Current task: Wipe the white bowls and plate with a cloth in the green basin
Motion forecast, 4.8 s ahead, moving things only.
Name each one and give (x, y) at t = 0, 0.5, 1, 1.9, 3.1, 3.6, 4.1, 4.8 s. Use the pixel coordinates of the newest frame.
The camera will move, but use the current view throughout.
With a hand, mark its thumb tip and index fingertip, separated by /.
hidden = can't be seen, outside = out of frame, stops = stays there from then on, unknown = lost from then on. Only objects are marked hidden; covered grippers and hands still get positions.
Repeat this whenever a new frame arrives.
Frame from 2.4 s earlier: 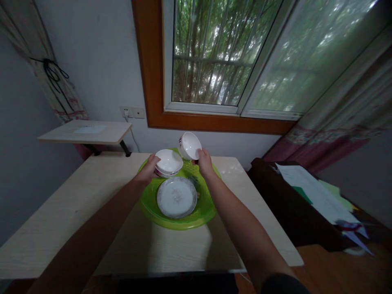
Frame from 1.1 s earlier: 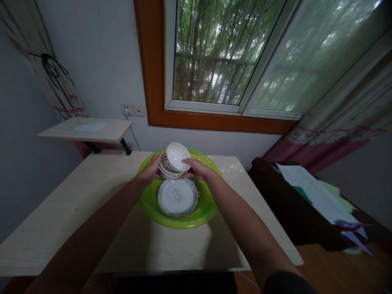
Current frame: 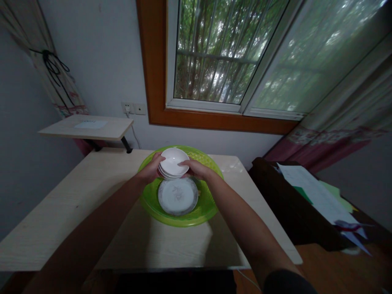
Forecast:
white patterned bowl: (175, 162) (176, 161) (187, 151) (187, 150) (187, 152) (181, 160) (177, 166) (176, 164)
stack of white bowls: (173, 174) (174, 174) (184, 163) (185, 163) (185, 164) (179, 173) (176, 178) (176, 177)
white plate: (178, 196) (178, 196) (178, 196) (175, 186) (176, 178) (176, 180) (176, 184) (176, 184)
left hand: (165, 158)/(166, 153) (167, 153)/(168, 151) (170, 172)/(169, 170) (161, 173)/(164, 171) (161, 170)/(165, 168) (163, 174)/(167, 165) (166, 160)/(169, 164) unknown
right hand: (179, 165)/(176, 160) (184, 167)/(178, 155) (192, 160)/(192, 150) (192, 159)/(193, 150) (192, 159)/(192, 151) (187, 165)/(185, 156) (184, 170)/(181, 162) (182, 165)/(182, 162)

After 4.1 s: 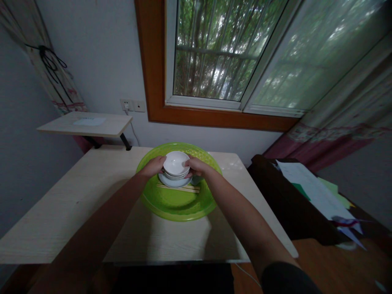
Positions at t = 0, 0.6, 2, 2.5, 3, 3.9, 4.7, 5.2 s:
bunch of wooden chopsticks: (179, 188) (179, 188) (172, 187) (172, 193) (175, 193) stops
right hand: (183, 167)/(180, 159) (182, 162)/(182, 159) (185, 188)/(189, 188) (187, 202)/(185, 197) (189, 188)/(186, 187) (186, 189)/(187, 188) (187, 190)/(191, 187) (191, 187)/(193, 186)

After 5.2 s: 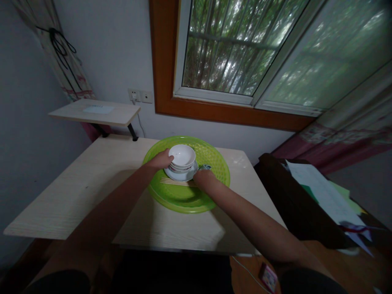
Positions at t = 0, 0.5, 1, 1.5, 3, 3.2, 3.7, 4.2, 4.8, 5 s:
white patterned bowl: (182, 156) (182, 156) (182, 155) (182, 155) (225, 152) stops
stack of white bowls: (181, 168) (181, 168) (181, 167) (181, 167) (222, 162) (224, 162) stops
white plate: (181, 175) (181, 175) (181, 175) (181, 175) (222, 168) stops
green plastic basin: (186, 175) (186, 175) (186, 175) (186, 175) (235, 167) (238, 168) stops
bunch of wooden chopsticks: (180, 183) (182, 183) (183, 183) (183, 183) (230, 177) (233, 177) stops
small blue-grey cloth: (205, 168) (205, 168) (202, 169) (202, 160) (247, 158) (248, 157) (246, 159) (193, 181) (180, 191) (174, 186)
right hand: (195, 181)/(198, 180) (199, 178)/(198, 180) (203, 172)/(201, 168) (206, 165)/(205, 161) (245, 161)/(244, 162) (247, 161)/(246, 161) (244, 164)/(246, 161) (202, 187)/(197, 178) (177, 211)/(174, 198) (167, 203)/(165, 187)

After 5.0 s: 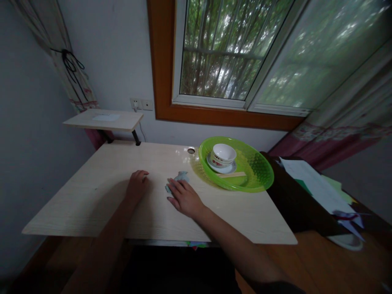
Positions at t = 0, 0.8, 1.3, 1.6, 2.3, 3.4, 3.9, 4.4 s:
small blue-grey cloth: (177, 182) (194, 179) (182, 183) (182, 183) (181, 163) (157, 175) (197, 178) (162, 160)
left hand: (146, 178)/(149, 175) (144, 177)/(148, 175) (150, 179)/(155, 173) (167, 184)/(171, 175) (183, 172)/(188, 167) (155, 185)/(160, 179) (197, 183)/(203, 182) (165, 164)/(167, 163)
right hand: (171, 200)/(169, 186) (194, 184)/(193, 174) (186, 194)/(177, 186) (190, 190)/(186, 184) (203, 190)/(199, 189) (206, 187)/(202, 187) (212, 185)/(209, 183) (208, 187)/(204, 186)

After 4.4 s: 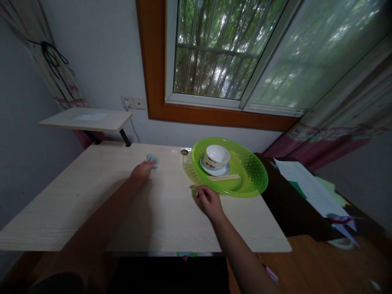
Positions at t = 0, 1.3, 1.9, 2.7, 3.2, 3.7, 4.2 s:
small blue-grey cloth: (153, 162) hidden (174, 183) (146, 154) (142, 168) (192, 178) (167, 159)

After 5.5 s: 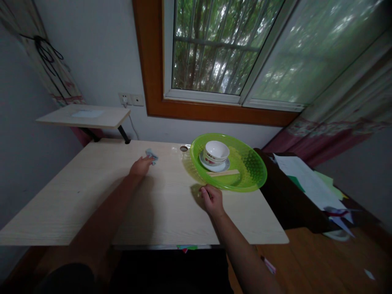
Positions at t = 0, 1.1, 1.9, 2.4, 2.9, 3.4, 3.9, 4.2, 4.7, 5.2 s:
small blue-grey cloth: (151, 156) (173, 165) (171, 194) (155, 176) (142, 160) (166, 166) (192, 173) (194, 189) (180, 198) (173, 188)
left hand: (151, 163)/(157, 159) (170, 172)/(177, 170) (162, 208)/(173, 204) unknown
right hand: (202, 189)/(199, 194) (202, 187)/(199, 193) (201, 187)/(199, 195) (201, 187)/(199, 194) (201, 186)/(199, 194) (200, 186)/(198, 193) (209, 189)/(206, 196) (209, 188)/(205, 194) (188, 201)/(183, 193) (173, 199)/(174, 188)

